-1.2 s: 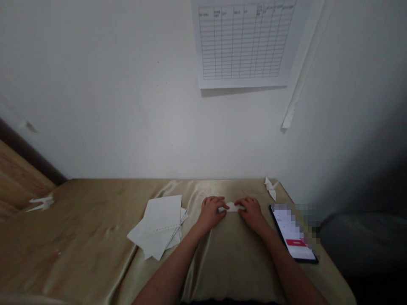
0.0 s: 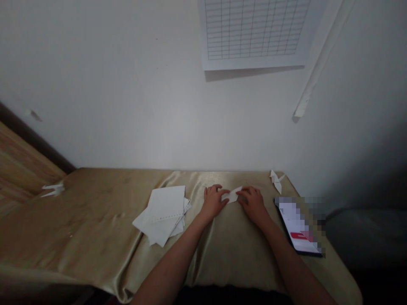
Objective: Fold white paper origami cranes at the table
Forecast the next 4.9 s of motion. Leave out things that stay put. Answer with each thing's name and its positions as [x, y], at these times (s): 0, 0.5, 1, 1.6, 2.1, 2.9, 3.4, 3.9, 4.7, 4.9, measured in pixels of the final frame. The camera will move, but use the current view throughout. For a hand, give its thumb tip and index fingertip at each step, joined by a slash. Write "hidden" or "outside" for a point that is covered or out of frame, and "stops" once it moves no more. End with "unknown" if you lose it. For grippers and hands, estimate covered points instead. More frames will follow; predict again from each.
right hand: [240, 199]/[236, 193] [236, 201]/[232, 198] [235, 200]/[234, 200] stops

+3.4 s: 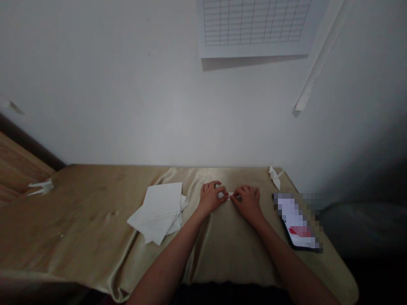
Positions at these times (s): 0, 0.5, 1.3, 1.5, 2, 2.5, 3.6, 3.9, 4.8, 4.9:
right hand: [231, 197]/[233, 199] [233, 197]/[234, 199] [232, 198]/[234, 199] [232, 198]/[234, 199] [232, 198]/[234, 199] [230, 198]/[234, 198] [240, 199]/[233, 196] [233, 198]/[234, 197] [237, 199]/[234, 196] [238, 199]/[234, 195]

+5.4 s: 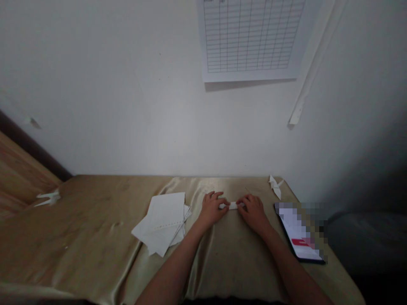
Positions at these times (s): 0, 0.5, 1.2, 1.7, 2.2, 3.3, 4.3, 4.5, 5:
partly folded white paper crane: [233, 206] [233, 205] [232, 205] [232, 207] [237, 199] stops
left hand: [227, 208]/[229, 205] [229, 210]/[229, 204] [225, 211]/[228, 201] [226, 211]/[232, 202] [229, 204]/[228, 198] [233, 201]/[232, 202] stops

